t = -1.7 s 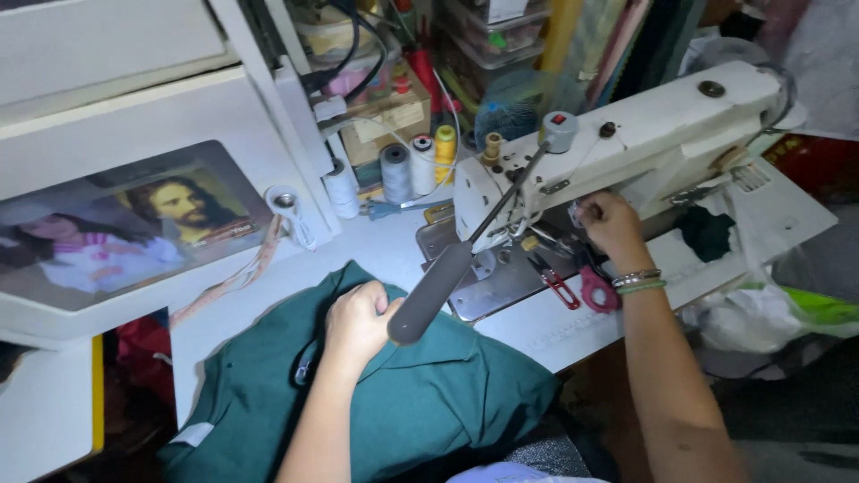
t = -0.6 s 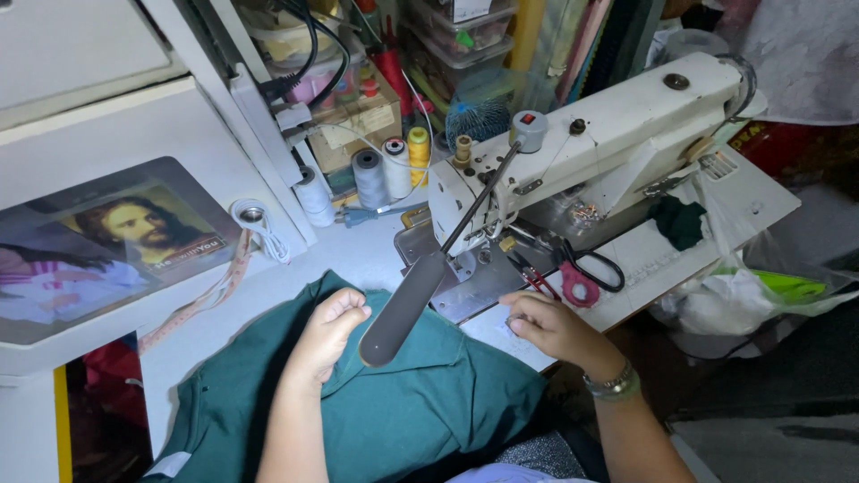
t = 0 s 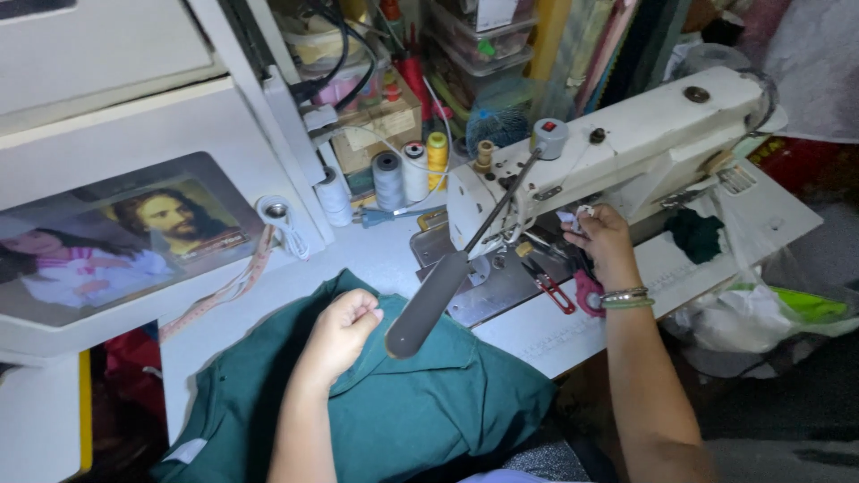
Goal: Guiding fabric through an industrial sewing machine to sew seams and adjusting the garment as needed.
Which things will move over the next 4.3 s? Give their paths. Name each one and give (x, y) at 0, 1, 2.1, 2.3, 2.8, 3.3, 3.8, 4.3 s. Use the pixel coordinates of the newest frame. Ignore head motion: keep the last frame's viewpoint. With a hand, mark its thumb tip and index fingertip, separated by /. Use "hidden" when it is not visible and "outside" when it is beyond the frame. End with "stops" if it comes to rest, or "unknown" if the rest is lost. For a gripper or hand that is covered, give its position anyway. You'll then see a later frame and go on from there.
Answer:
dark green shirt: (369, 396) (345, 407) (350, 400) stops
razor blade: (585, 212) (405, 306) (429, 307) (416, 316) (412, 317) (406, 315) (405, 314) (411, 304)
left hand: (378, 314)/(381, 313) (374, 315)/(376, 319) (392, 313)/(391, 320) (392, 321)/(388, 326) (386, 326)/(382, 330) (388, 324)/(382, 331) (389, 326)/(382, 332) (385, 321)/(377, 324)
right hand: (585, 211)/(583, 215) (401, 313)/(413, 314) (421, 314)/(422, 310) (410, 327)/(409, 324) (412, 317)/(409, 314) (404, 316)/(404, 309) (404, 314)/(406, 314) (410, 312)/(415, 308)

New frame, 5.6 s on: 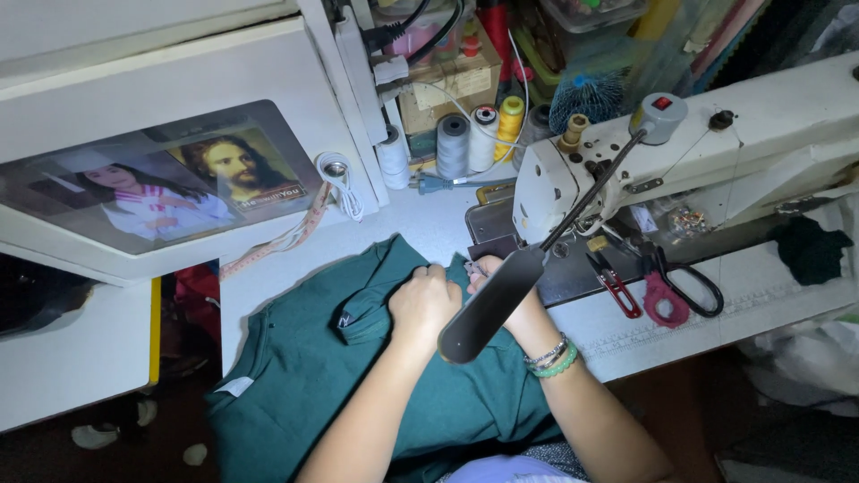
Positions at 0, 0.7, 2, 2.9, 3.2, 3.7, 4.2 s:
razor blade: (472, 270) (476, 287) (453, 286) (448, 287) (447, 288) (485, 264) hidden
left hand: (447, 287)/(438, 287) (440, 290)/(445, 286) (432, 287)/(441, 288) (431, 289)/(442, 291) (431, 292)/(441, 294) (426, 273)/(429, 268) (439, 282)/(438, 274)
right hand: (469, 282)/(468, 275) (483, 301)/(477, 285) (462, 290)/(463, 299) (457, 291)/(460, 302) (459, 292)/(460, 303) (484, 269)/(489, 275) (556, 291)/(553, 280)

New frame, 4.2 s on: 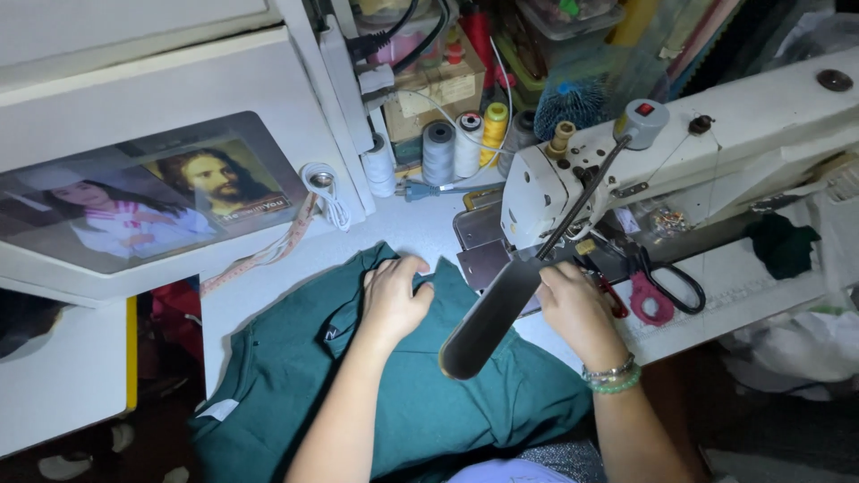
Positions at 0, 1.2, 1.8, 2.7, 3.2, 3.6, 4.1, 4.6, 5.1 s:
dark green shirt: (387, 372) (381, 377) (383, 374) (382, 374) (387, 384) (386, 387) (381, 387) (373, 388) (372, 386)
razor blade: hidden hidden hidden hidden (540, 300) (578, 350) (605, 381) (540, 376) (469, 370)
left hand: (428, 287)/(427, 279) (434, 318)/(446, 304) (449, 319)/(458, 312) (430, 294)/(436, 303) (433, 335)/(430, 335) (461, 389)/(439, 368) (445, 405)/(435, 401) (440, 403)/(438, 402) (440, 394)/(436, 406)
right hand: (543, 292)/(539, 281) (449, 304)/(443, 293) (464, 284)/(451, 286) (450, 320)/(443, 311) (551, 333)/(537, 304) (585, 379)/(575, 351) (618, 384)/(609, 375) (490, 383)/(486, 373) (471, 364)/(465, 350)

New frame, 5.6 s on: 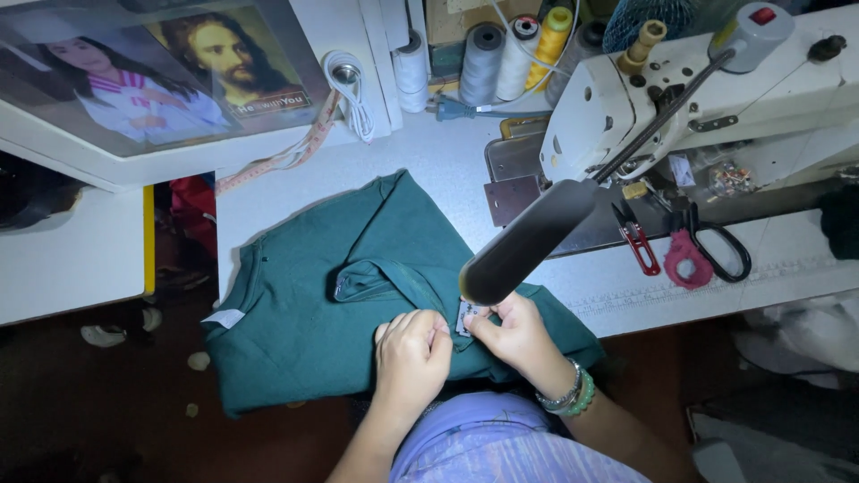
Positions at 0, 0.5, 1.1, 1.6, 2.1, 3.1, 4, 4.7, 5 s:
razor blade: (468, 317) (463, 318) (489, 314) (497, 311) (499, 308) (501, 334) (461, 333) (456, 329) (455, 328)
left hand: (438, 332)/(440, 340) (439, 333)/(443, 341) (420, 312)/(417, 291) (443, 319)/(446, 304) (418, 322)/(428, 311) (444, 330)/(441, 333) (432, 341)/(435, 350) stops
right hand: (467, 318)/(471, 322) (462, 317)/(476, 329) (487, 318)/(488, 300) (500, 312)/(500, 302) (499, 312)/(495, 307) (498, 338)/(497, 343) (461, 327)/(462, 346) (453, 321)/(464, 338) (453, 321)/(466, 337)

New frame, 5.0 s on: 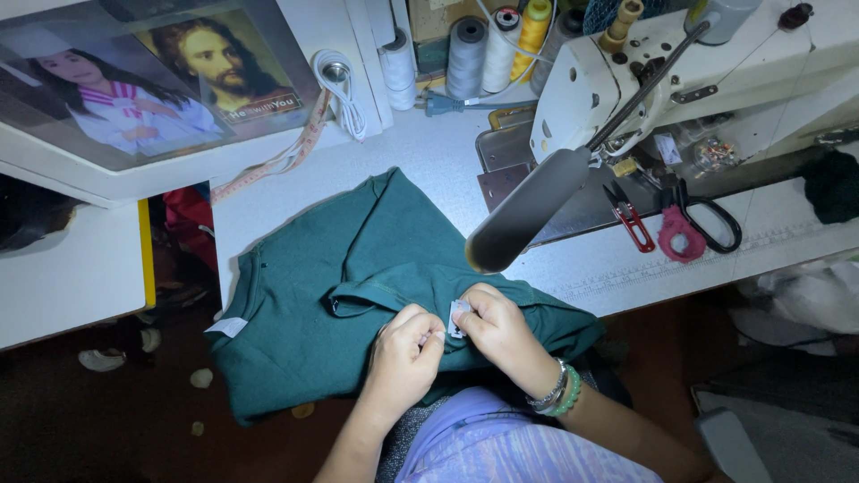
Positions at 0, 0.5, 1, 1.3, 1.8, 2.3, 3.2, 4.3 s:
razor blade: (459, 318) (457, 315) (475, 312) (461, 317) (456, 320) (457, 317) (475, 311) (451, 316)
right hand: (456, 311)/(470, 325) (456, 309)/(470, 322) (471, 305)/(475, 323) (462, 311)/(466, 328) (457, 316)/(464, 331) (458, 313)/(461, 326) (474, 304)/(468, 317) (450, 311)/(460, 327)

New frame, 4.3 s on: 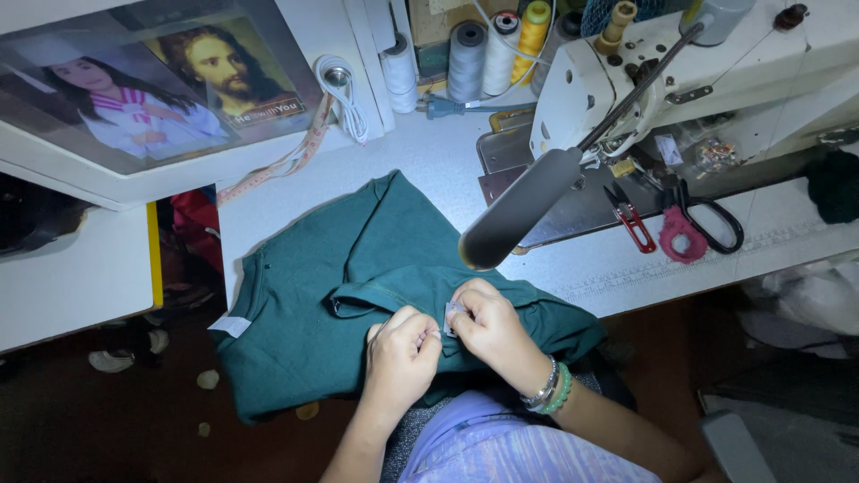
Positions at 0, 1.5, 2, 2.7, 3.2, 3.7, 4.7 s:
dark green shirt: (385, 307) (387, 306) (388, 306) (387, 318) (405, 307) (398, 292) (400, 287)
razor blade: (454, 317) (462, 314) (572, 247) (593, 192) (583, 177) stops
left hand: (431, 334)/(433, 342) (428, 324)/(425, 332) (421, 350)/(437, 333) (430, 268)/(442, 253) (445, 192)/(455, 196) (438, 199)/(443, 173) (434, 187)/(436, 174)
right hand: (453, 312)/(462, 328) (463, 310)/(465, 325) (573, 252)/(568, 251) (600, 185)/(608, 179) (473, 214)/(476, 182) (456, 177)/(452, 163) (453, 185)/(450, 182)

